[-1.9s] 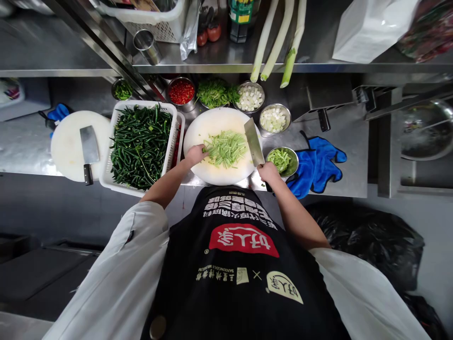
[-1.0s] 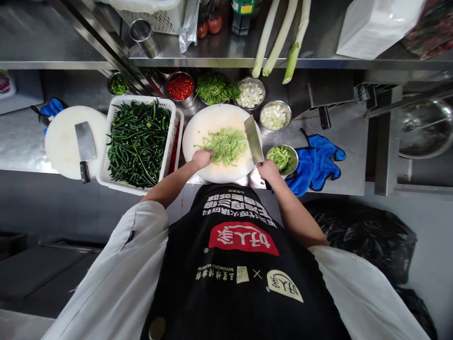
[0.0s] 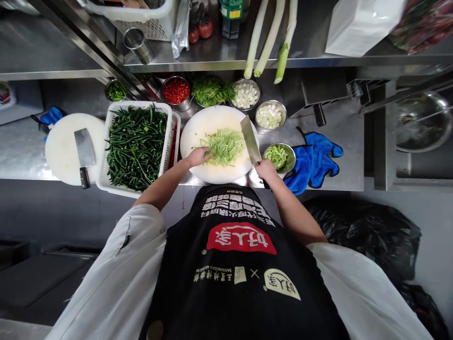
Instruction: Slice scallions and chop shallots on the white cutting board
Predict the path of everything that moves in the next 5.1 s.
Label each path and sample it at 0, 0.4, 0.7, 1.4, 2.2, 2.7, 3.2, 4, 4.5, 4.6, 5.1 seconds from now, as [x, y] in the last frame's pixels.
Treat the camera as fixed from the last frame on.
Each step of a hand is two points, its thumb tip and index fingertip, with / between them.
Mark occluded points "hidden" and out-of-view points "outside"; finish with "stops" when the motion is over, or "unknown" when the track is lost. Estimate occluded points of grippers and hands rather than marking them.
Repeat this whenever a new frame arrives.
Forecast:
left hand: [210, 156]/[210, 155] [220, 159]/[221, 155] [218, 151]/[217, 148] [217, 146]/[213, 148] [215, 158]/[219, 154] [218, 155]/[221, 151] [192, 155]/[192, 153] [196, 154]/[197, 153] [200, 157]/[200, 155] [199, 155]/[199, 154] [209, 138]/[209, 139]

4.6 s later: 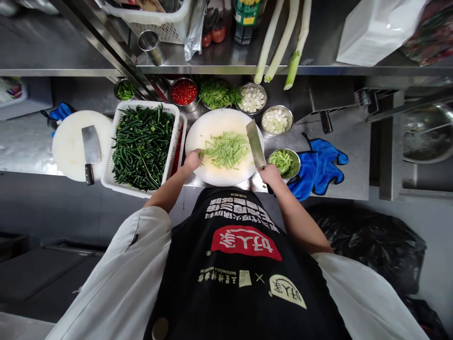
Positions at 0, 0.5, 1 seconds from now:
left hand: [203, 156]/[203, 155] [215, 139]/[214, 140] [215, 141]/[218, 139]

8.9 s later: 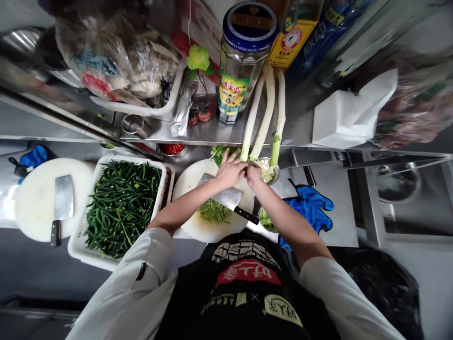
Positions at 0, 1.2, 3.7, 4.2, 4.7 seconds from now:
stainless steel bowl: [228, 156] [264, 218] [283, 230] [287, 230] [290, 230]
bunch of leafy green herbs: [223, 154] [262, 216] [281, 232] [284, 232] [288, 232]
left hand: [240, 169]/[244, 164] [231, 174]/[231, 174] unknown

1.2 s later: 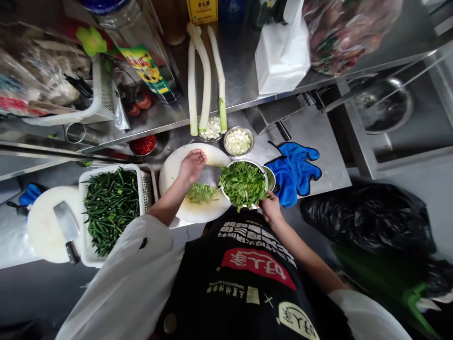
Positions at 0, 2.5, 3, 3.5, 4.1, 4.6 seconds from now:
stainless steel bowl: [245, 184] [266, 190] [269, 189] [272, 188] [347, 215] outside
bunch of leafy green herbs: [243, 183] [264, 191] [268, 190] [272, 189] [360, 221] outside
right hand: [257, 195]/[258, 191] [272, 203]/[273, 203] unknown

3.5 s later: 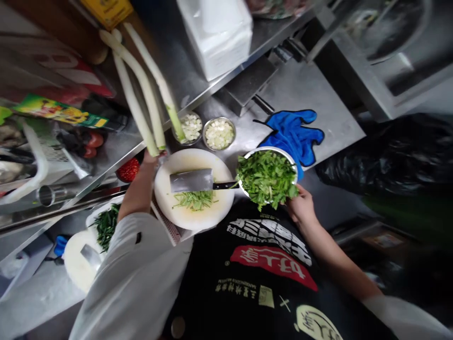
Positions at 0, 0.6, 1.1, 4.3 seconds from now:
stainless steel bowl: [268, 175] [295, 166] [398, 183] [353, 162]
bunch of leafy green herbs: [267, 178] [377, 185] outside outside
left hand: [167, 146]/[161, 146] [391, 168]/[377, 166] outside [381, 188]/[369, 183]
right hand: [279, 190]/[282, 188] [351, 192]/[351, 190] outside [435, 201]/[430, 197]

